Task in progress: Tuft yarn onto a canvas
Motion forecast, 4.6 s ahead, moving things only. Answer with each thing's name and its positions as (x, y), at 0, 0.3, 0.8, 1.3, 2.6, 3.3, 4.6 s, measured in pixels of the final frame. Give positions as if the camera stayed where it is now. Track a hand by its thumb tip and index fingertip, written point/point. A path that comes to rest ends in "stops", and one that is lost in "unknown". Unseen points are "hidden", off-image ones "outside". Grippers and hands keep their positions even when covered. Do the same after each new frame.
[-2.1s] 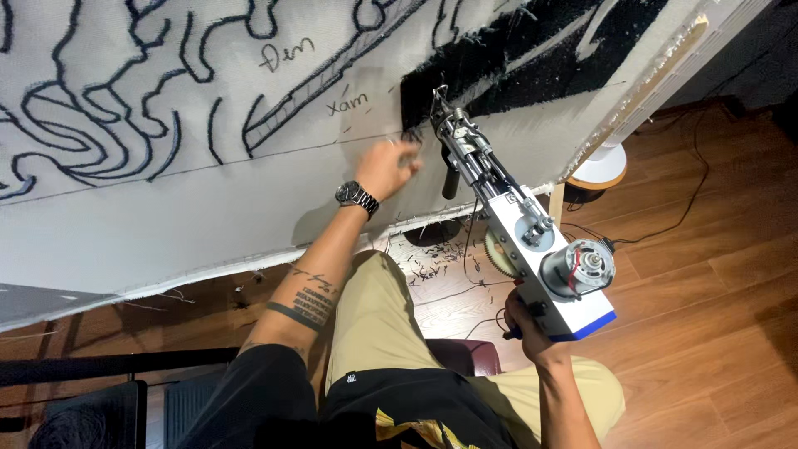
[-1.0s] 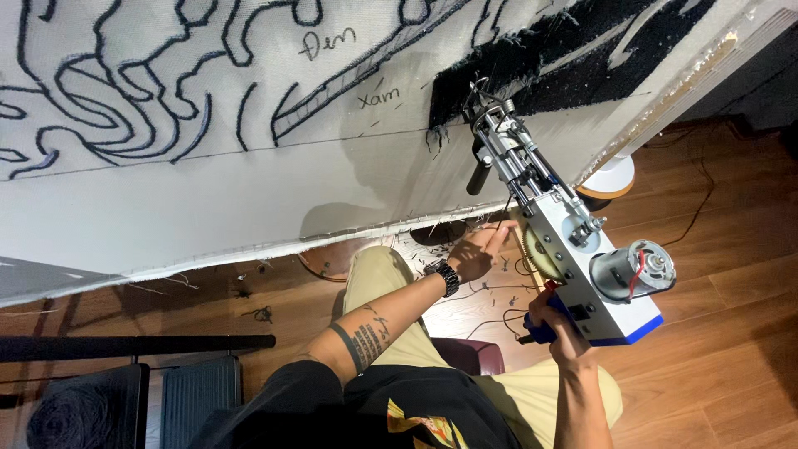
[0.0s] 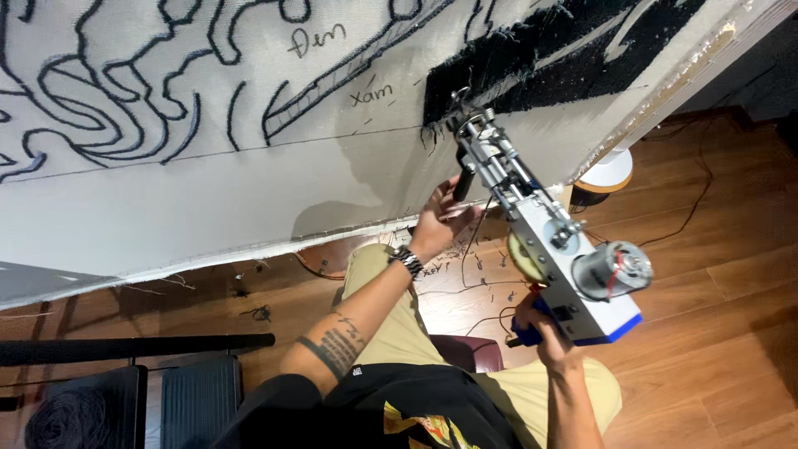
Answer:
white and blue tufting gun: (552, 234) (504, 234) (478, 238) (476, 237) (461, 213) (457, 201) (464, 179)
left hand: (487, 214)/(465, 183) (418, 194)/(419, 202) (408, 197)/(405, 206) (405, 196)/(403, 206) (399, 172)/(384, 175) (389, 155)/(371, 156) (390, 125)/(370, 126)
right hand: (523, 307)/(521, 326) (478, 302)/(486, 320) (465, 306)/(472, 302) (466, 301)/(472, 295) (453, 277)/(459, 272) (446, 265)/(452, 261) (457, 249)/(464, 241)

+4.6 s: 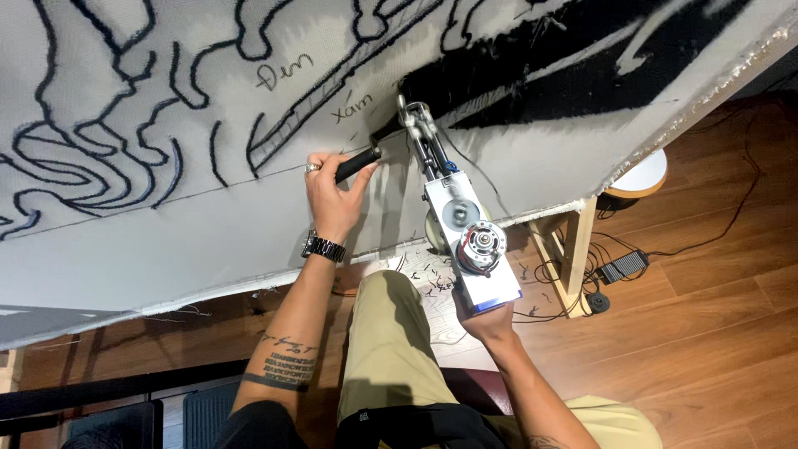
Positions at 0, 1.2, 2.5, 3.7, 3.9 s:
white and blue tufting gun: (458, 215) (526, 248) (565, 282) stops
left hand: (375, 164)/(354, 166) (401, 174)/(401, 173) (436, 172)/(437, 160) (495, 284)/(481, 248) (517, 255)/(510, 246)
right hand: (456, 288)/(462, 279) (519, 332)/(517, 323) (547, 367)/(552, 366) (543, 363)/(547, 359) (545, 369)/(550, 356)

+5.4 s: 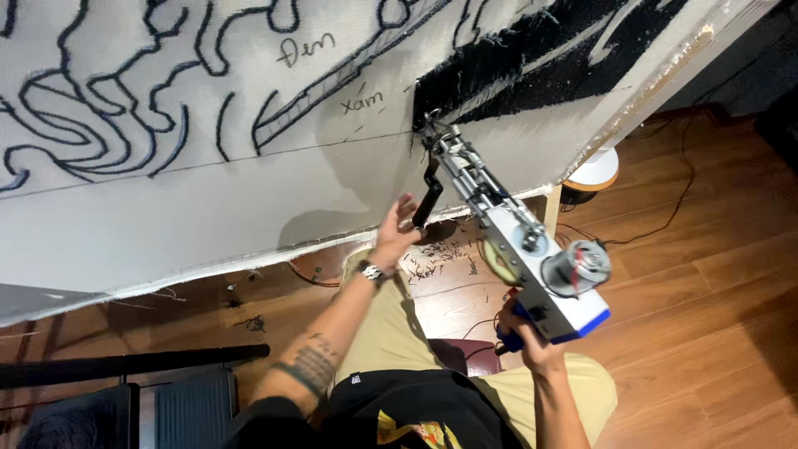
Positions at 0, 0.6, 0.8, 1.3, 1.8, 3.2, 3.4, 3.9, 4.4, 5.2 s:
white and blue tufting gun: (522, 239) (473, 239) (472, 239) (467, 240) (458, 232) (447, 202) (448, 198) (451, 189) (456, 183) (483, 189)
left hand: (425, 234)/(414, 195) (389, 214)/(384, 204) (387, 215)/(383, 204) (384, 212)/(379, 203) (377, 202)/(368, 192) (370, 152)/(347, 148) (372, 147)/(348, 142) (371, 137)/(345, 132) (370, 129)/(344, 125) (380, 150)/(358, 145)
right hand: (509, 315)/(509, 305) (463, 308)/(471, 300) (460, 307)/(469, 299) (458, 308)/(466, 298) (451, 304)/(455, 298) (436, 267)/(445, 253) (439, 264)/(446, 252) (445, 260)/(450, 251) (448, 254)/(454, 249) (471, 256)/(475, 254)

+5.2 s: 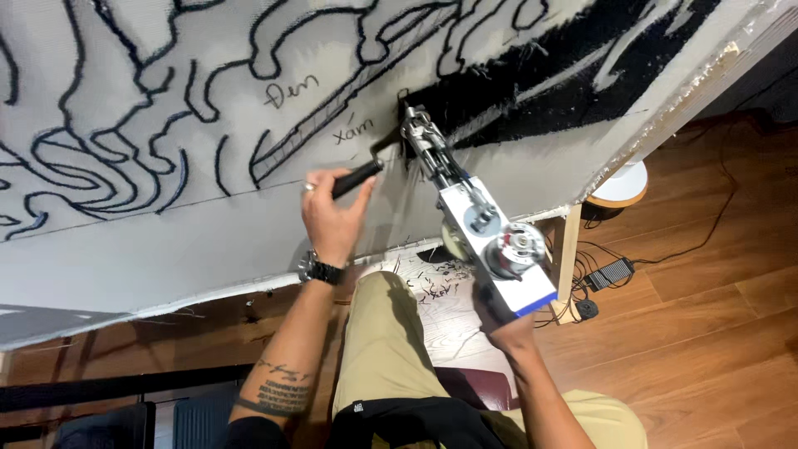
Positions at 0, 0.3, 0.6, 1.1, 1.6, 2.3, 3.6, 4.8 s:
white and blue tufting gun: (480, 221) (522, 250) (554, 261) (556, 269) (561, 282) (561, 281) (560, 272) (526, 274)
left hand: (373, 183)/(351, 178) (388, 178)/(386, 175) (407, 154)/(405, 140) (413, 132)/(408, 107) (441, 183)/(442, 166) (504, 278)/(506, 280) (520, 290)/(530, 287) (433, 249)/(426, 215)
right hand: (470, 289)/(474, 286) (514, 321)/(519, 332) (539, 340)/(544, 337) (542, 348)/(546, 338) (548, 364)/(548, 363) (545, 362)/(548, 351) (543, 359)/(546, 358) (514, 356)/(521, 377)

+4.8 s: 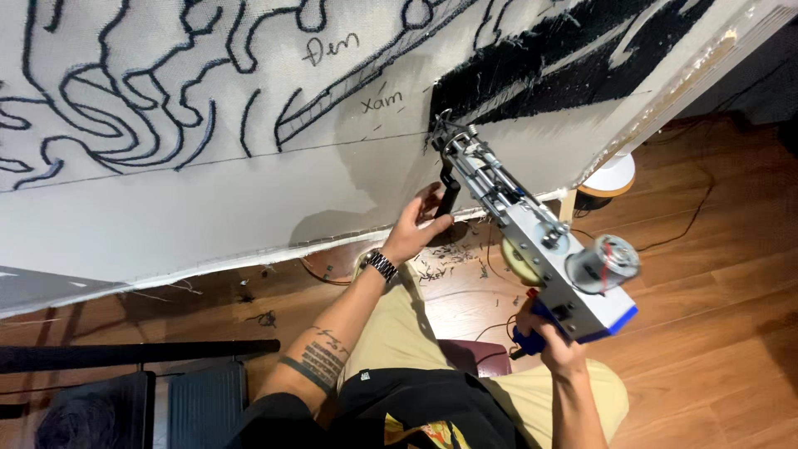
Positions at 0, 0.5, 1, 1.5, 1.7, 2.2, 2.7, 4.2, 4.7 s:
white and blue tufting gun: (541, 239) (482, 248) (478, 245) (478, 244) (476, 243) (466, 220) (459, 207) (464, 192) (469, 180)
left hand: (449, 217)/(439, 187) (417, 193)/(398, 216) (417, 194)/(403, 210) (417, 192)/(404, 211) (416, 191)/(403, 208) (409, 169)/(387, 183) (402, 157)/(377, 165) (402, 132)/(375, 138) (401, 121)/(373, 130)
right hand: (527, 316)/(534, 336) (473, 315)/(487, 295) (468, 316)/(479, 304) (469, 317)/(476, 307) (469, 313)/(475, 305) (460, 291)/(462, 288) (447, 267)/(455, 258) (453, 254)/(464, 246) (462, 246)/(468, 240)

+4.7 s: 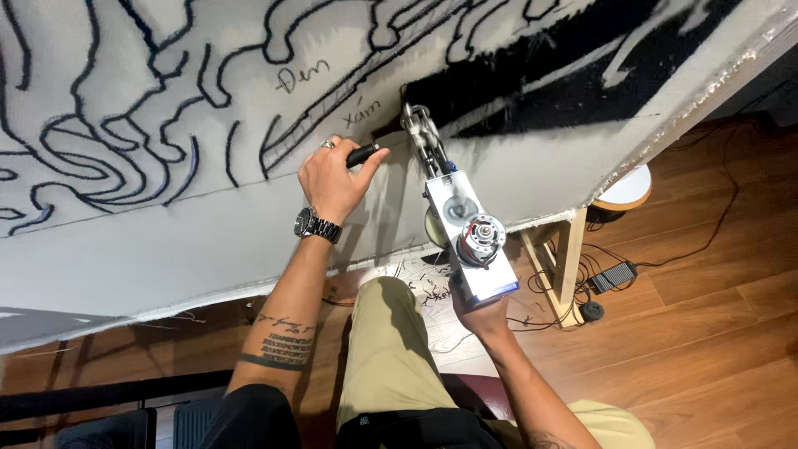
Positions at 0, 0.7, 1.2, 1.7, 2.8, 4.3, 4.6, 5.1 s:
white and blue tufting gun: (459, 210) (488, 218) (531, 258) (530, 264) (512, 270) (469, 275) (470, 275) (464, 265)
left hand: (385, 154)/(358, 163) (404, 178)/(379, 183) (428, 167)/(430, 146) (434, 218)/(436, 209) (472, 255)/(464, 263) (406, 237)/(401, 246) (407, 235)/(402, 244) (404, 226)/(396, 237)
right hand: (455, 277)/(460, 271) (475, 286)/(471, 306) (519, 332)/(522, 330) (522, 343)/(527, 331) (504, 348)/(503, 338) (465, 347)/(473, 327) (465, 346)/(470, 331) (457, 336)/(463, 321)

